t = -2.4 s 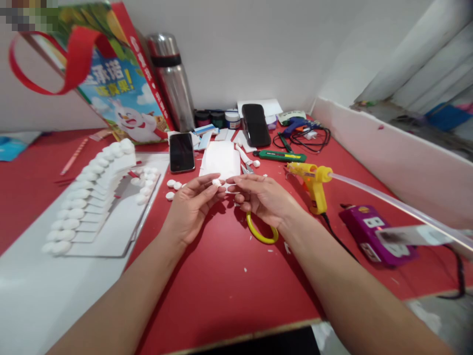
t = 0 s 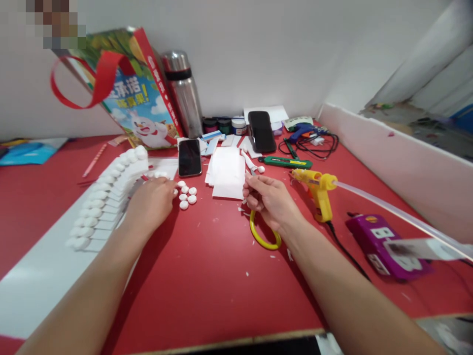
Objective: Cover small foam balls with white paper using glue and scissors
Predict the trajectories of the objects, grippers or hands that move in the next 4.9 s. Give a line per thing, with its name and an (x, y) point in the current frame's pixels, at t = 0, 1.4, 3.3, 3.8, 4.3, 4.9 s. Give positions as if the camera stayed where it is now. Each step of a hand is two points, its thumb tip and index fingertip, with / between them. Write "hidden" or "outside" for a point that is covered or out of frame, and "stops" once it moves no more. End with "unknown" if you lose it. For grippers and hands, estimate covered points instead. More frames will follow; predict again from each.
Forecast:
white tissue paper sheet: (228, 177) (228, 177) (183, 170) (184, 171) (196, 178) (205, 180)
left hand: (177, 188)/(180, 193) (194, 199)/(191, 188) (155, 175)/(166, 171) (157, 177)/(165, 177) (168, 179)/(177, 180) (187, 180)/(187, 184)
right hand: (244, 172)/(249, 187) (243, 177)/(250, 184) (180, 238)/(204, 197) (184, 234)/(212, 196) (199, 257)/(211, 215) (240, 226)/(233, 222)

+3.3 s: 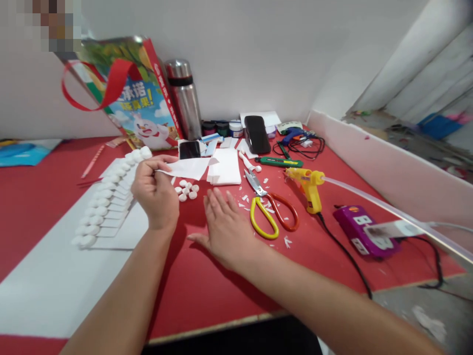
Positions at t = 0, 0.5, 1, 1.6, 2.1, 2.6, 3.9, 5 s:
white tissue paper sheet: (189, 169) (192, 170) (203, 176) (211, 177) (220, 166) (236, 172) (217, 180) (230, 223)
left hand: (163, 174)/(174, 169) (166, 175)/(175, 174) (176, 177)/(186, 177) (195, 178)/(196, 181) (200, 176)/(194, 172) (205, 174)/(203, 174) (197, 178)/(200, 166) (233, 189)/(234, 182)
right hand: (187, 232)/(207, 195) (191, 229)/(215, 193) (206, 249)/(215, 211) (243, 219)/(235, 216) (253, 150)/(252, 150) (242, 168)/(245, 168) (239, 171)/(243, 172) (239, 189)/(243, 212)

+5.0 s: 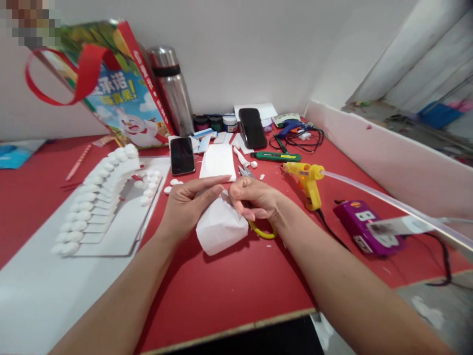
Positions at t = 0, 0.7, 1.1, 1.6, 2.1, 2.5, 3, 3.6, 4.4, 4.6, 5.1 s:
white tissue paper sheet: (221, 225) (223, 236) (221, 197) (229, 197) (236, 196) (234, 203) (237, 198) (239, 201) (239, 202) (238, 218) (246, 214)
left hand: (224, 187)/(225, 179) (218, 185)/(222, 185) (209, 178)/(205, 161) (207, 179)/(207, 178) (200, 184)/(207, 181) (204, 184)/(209, 180) (206, 182)/(209, 177) (215, 189)/(218, 179) (200, 186)/(205, 186) (206, 194)/(208, 200) (209, 192)/(212, 199)
right hand: (230, 188)/(235, 212) (221, 186)/(228, 208) (214, 183)/(219, 192) (225, 193)/(218, 179) (236, 173)/(223, 169) (226, 184)/(221, 188) (236, 184)/(221, 173) (228, 180)/(228, 183) (240, 195)/(228, 185) (242, 154)/(225, 172) (208, 192)/(214, 204)

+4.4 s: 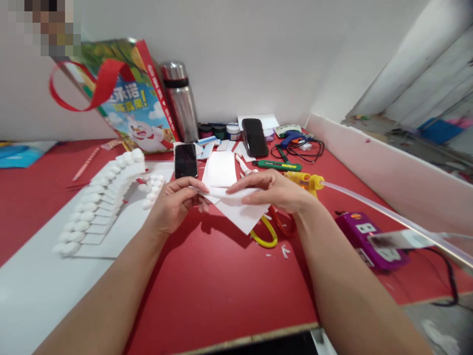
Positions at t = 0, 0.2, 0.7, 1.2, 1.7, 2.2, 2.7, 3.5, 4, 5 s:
white tissue paper sheet: (239, 208) (237, 224) (245, 221) (232, 199) (229, 201) (232, 197) (239, 227) (251, 225) (254, 222) (253, 226)
left hand: (201, 191)/(206, 191) (207, 199)/(209, 205) (210, 198)/(213, 204) (206, 188)/(213, 183) (211, 186)/(211, 192) (207, 192)/(213, 186) (217, 204)/(218, 203) (217, 202)/(222, 201) (215, 199)/(220, 203) (220, 201)/(218, 210)
right hand: (241, 201)/(229, 191) (244, 162)/(227, 179) (209, 197)/(215, 210) (226, 197)/(222, 181) (223, 186)/(225, 194) (238, 196)/(226, 186) (241, 169)/(228, 178) (213, 203)/(219, 214) (220, 197)/(225, 207) (219, 199)/(225, 209)

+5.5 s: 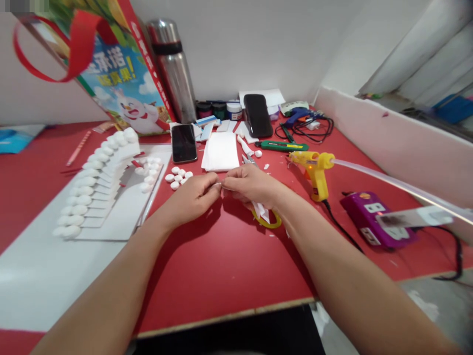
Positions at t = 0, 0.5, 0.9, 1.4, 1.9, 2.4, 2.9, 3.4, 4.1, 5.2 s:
white tissue paper sheet: (259, 209) (257, 209) (260, 210) (260, 210) (257, 210) (260, 208) (261, 210) (249, 196) (252, 204) (246, 197)
left hand: (222, 186)/(216, 197) (220, 181)/(219, 194) (219, 181)/(216, 193) (223, 182)/(218, 195) (222, 182)/(221, 193) (217, 180)/(215, 191) (221, 179)/(219, 190) (216, 175)/(212, 189) (218, 176)/(213, 190) (221, 177)/(228, 181)
right hand: (221, 185)/(228, 191) (221, 181)/(228, 189) (222, 183)/(226, 194) (222, 180)/(228, 189) (224, 180)/(227, 190) (222, 182)/(222, 192) (221, 178)/(230, 188) (220, 165)/(229, 174) (221, 175)/(228, 177) (222, 175)/(227, 175)

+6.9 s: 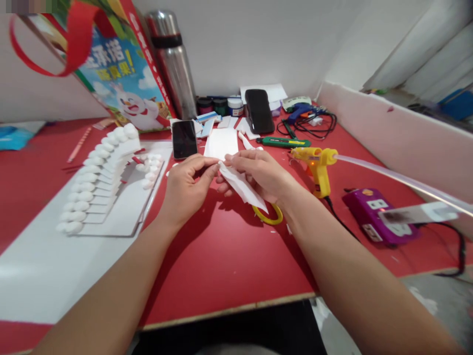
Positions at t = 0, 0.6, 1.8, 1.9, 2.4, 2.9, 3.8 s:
right hand: (221, 159)/(225, 169) (222, 161)/(226, 167) (220, 164)/(225, 170) (220, 165)/(225, 171) (224, 146)/(227, 161) (223, 159)/(219, 169) (222, 166)/(228, 170)

